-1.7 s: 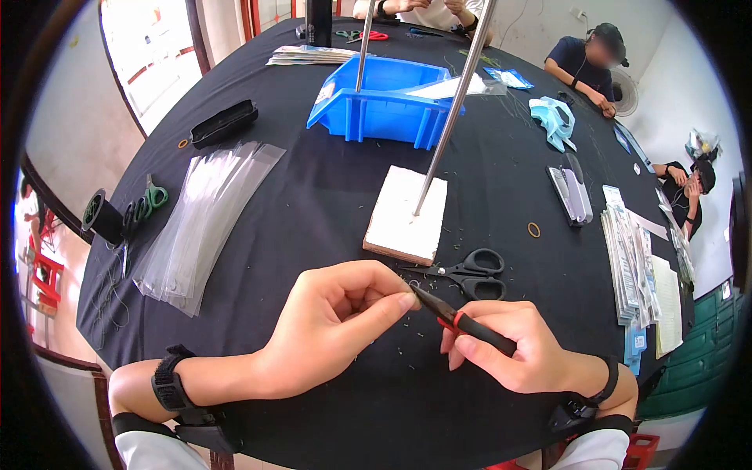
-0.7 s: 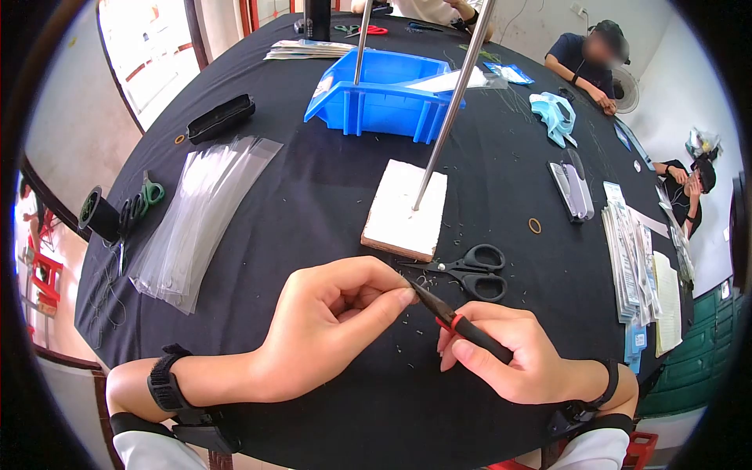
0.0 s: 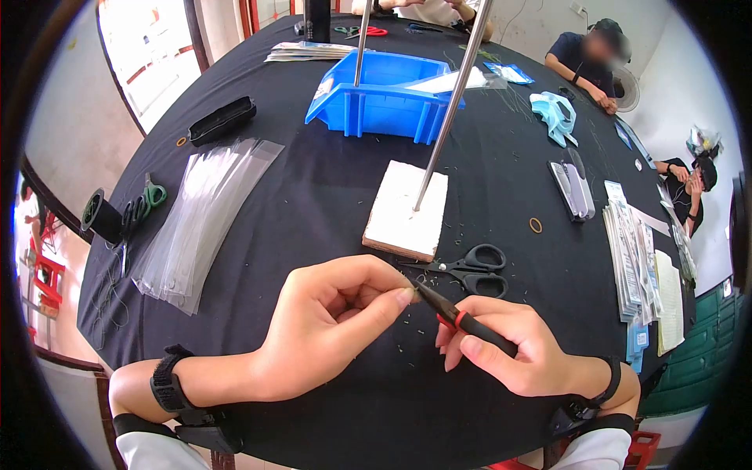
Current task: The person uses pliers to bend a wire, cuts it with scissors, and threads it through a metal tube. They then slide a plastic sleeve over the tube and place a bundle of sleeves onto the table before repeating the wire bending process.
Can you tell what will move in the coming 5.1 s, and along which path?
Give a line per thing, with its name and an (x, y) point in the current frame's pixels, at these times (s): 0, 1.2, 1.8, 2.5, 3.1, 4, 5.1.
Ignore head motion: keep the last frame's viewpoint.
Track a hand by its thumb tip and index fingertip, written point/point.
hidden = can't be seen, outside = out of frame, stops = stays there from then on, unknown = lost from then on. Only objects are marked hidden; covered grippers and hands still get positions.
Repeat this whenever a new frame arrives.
red and black needle-nose pliers: (459, 318) (463, 337) (460, 337) (458, 330) (459, 325) (459, 327) (467, 304)
left hand: (400, 298)/(404, 298) (383, 324)/(403, 304) (379, 324)/(403, 298) (387, 313)/(406, 293) (399, 301)/(399, 302) (404, 297)/(403, 307) (398, 288)/(406, 299)
right hand: (461, 345)/(453, 352) (456, 368)/(462, 354) (451, 371)/(451, 360) (453, 357)/(454, 366) (453, 354)/(447, 343) (458, 353)/(452, 355) (456, 340)/(471, 313)

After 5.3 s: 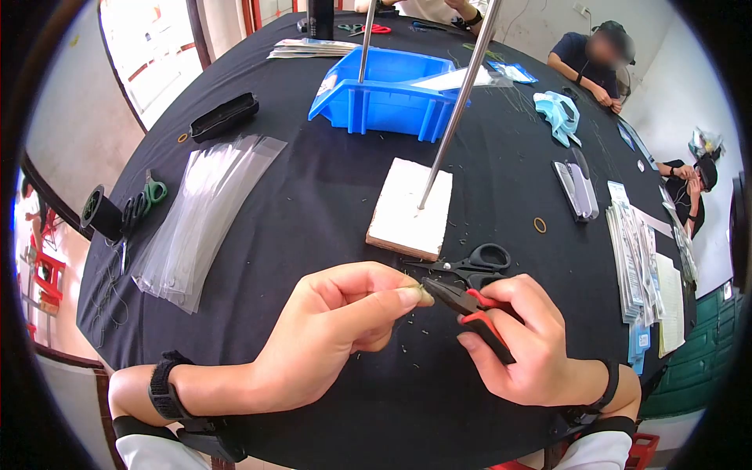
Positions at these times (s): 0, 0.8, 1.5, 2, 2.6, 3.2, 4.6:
red and black needle-nose pliers: (472, 307) (473, 303) (475, 298) (472, 303) (475, 309) (475, 309) (494, 284)
thin green wire line with small hooks: (422, 287) (422, 283) (418, 284) (419, 289) (424, 287) (424, 292) (443, 314)
left hand: (409, 292)/(416, 303) (408, 289)/(420, 296) (406, 291)/(417, 296) (406, 301)/(407, 295) (411, 296)/(416, 298) (409, 302)/(417, 305) (421, 320)/(420, 311)
right hand: (463, 342)/(480, 320) (463, 336)/(477, 315) (469, 328)/(482, 305) (463, 336)/(482, 312) (461, 341)/(480, 322) (464, 339)/(479, 322) (472, 328)/(467, 316)

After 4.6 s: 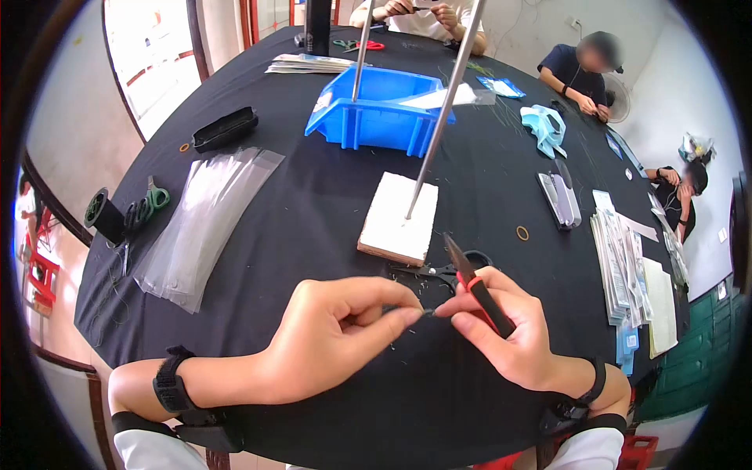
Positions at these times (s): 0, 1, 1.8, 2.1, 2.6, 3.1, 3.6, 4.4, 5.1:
red and black needle-nose pliers: (474, 284) (475, 324) (463, 321) (457, 331) (452, 334) (445, 316) (444, 316) (449, 314) (457, 288)
thin green wire line with small hooks: (427, 311) (439, 347) (411, 292) (413, 292) (418, 305) (413, 289) (408, 292) (409, 297) (395, 269)
left hand: (407, 316)/(406, 309) (421, 354)/(429, 340) (393, 298)/(393, 290) (395, 302)/(396, 292) (401, 314)/(400, 306) (398, 296)/(396, 295) (397, 299)/(394, 296) (399, 295)/(399, 311) (384, 268)/(395, 280)
right hand: (454, 325)/(450, 314) (452, 353)/(453, 334) (454, 356)/(436, 327) (446, 366)/(428, 337) (443, 366)/(441, 355) (440, 346)/(433, 348) (440, 346)/(443, 356) (443, 345)/(445, 332) (452, 317)/(462, 294)

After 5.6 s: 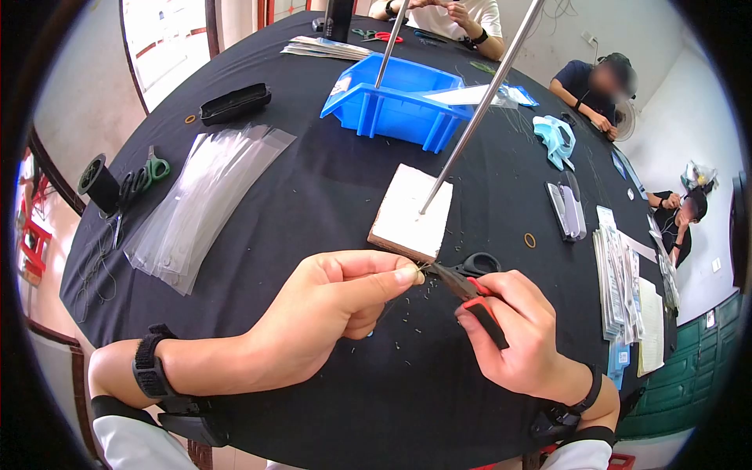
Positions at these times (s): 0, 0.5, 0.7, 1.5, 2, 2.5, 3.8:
red and black needle-nose pliers: (472, 295) (473, 294) (470, 298) (472, 292) (469, 303) (473, 305) (471, 310)
thin green wire line with small hooks: (419, 268) (420, 268) (421, 268) (417, 270) (420, 279) (426, 286) (426, 287)
right hand: (461, 324)/(473, 303) (460, 323)/(471, 302) (460, 323)/(471, 304) (461, 321)/(473, 299) (458, 327)/(474, 312) (455, 333)/(470, 317) (454, 339)/(471, 323)

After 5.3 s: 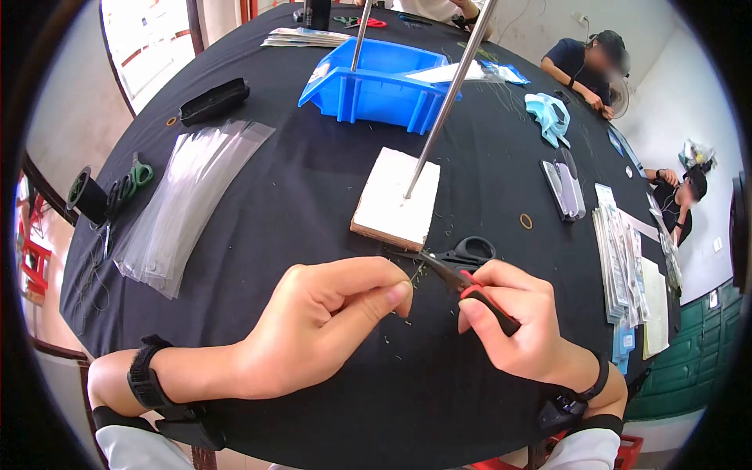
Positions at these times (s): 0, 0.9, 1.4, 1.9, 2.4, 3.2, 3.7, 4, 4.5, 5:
red and black needle-nose pliers: (468, 286) (446, 295) (446, 295) (446, 295) (446, 295) (446, 295) (446, 295) (446, 295) (446, 295) (429, 301)
thin green wire line with small hooks: (412, 282) (430, 235) (435, 314) (437, 337) (432, 325) (425, 326) (424, 325) (422, 325) (422, 327) (404, 288)
left hand: (397, 296)/(400, 315) (412, 231)/(435, 279) (422, 314)/(420, 358) (422, 354)/(416, 373) (408, 333)/(410, 328) (404, 337)/(401, 328) (406, 335)/(400, 323) (403, 333)/(399, 325) (401, 336)/(399, 325) (382, 294)/(380, 285)
right hand: (470, 292)/(472, 312) (391, 384)/(364, 339) (435, 330)/(415, 319) (458, 322)/(442, 350) (455, 326)/(436, 325) (444, 325)/(443, 314) (439, 340)/(437, 325) (437, 341)/(438, 325) (438, 335)/(438, 325) (445, 327)/(453, 303)

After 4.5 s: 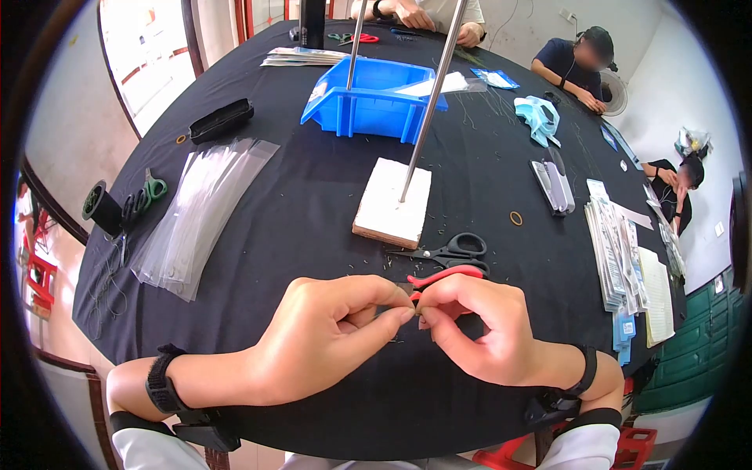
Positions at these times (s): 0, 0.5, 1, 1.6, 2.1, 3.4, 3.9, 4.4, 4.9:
red and black needle-nose pliers: (435, 280) (424, 291) (438, 268) (432, 287) (436, 283) (436, 284) (434, 291) (431, 295) (423, 313)
thin green wire line with small hooks: (416, 310) (398, 274) (387, 255) stops
left hand: (397, 318)/(396, 310) (379, 280)/(377, 273) (369, 263)/(368, 256) (370, 267)/(373, 256) (372, 275)/(375, 265) (378, 272)/(373, 263) stops
right hand: (431, 317)/(430, 306) (441, 315)/(445, 292) (435, 300)/(421, 295) (429, 319)/(423, 305) (432, 317)/(437, 323) (434, 312)/(437, 313) (431, 322)/(431, 315) (438, 310)/(427, 335) (457, 276)/(466, 260)

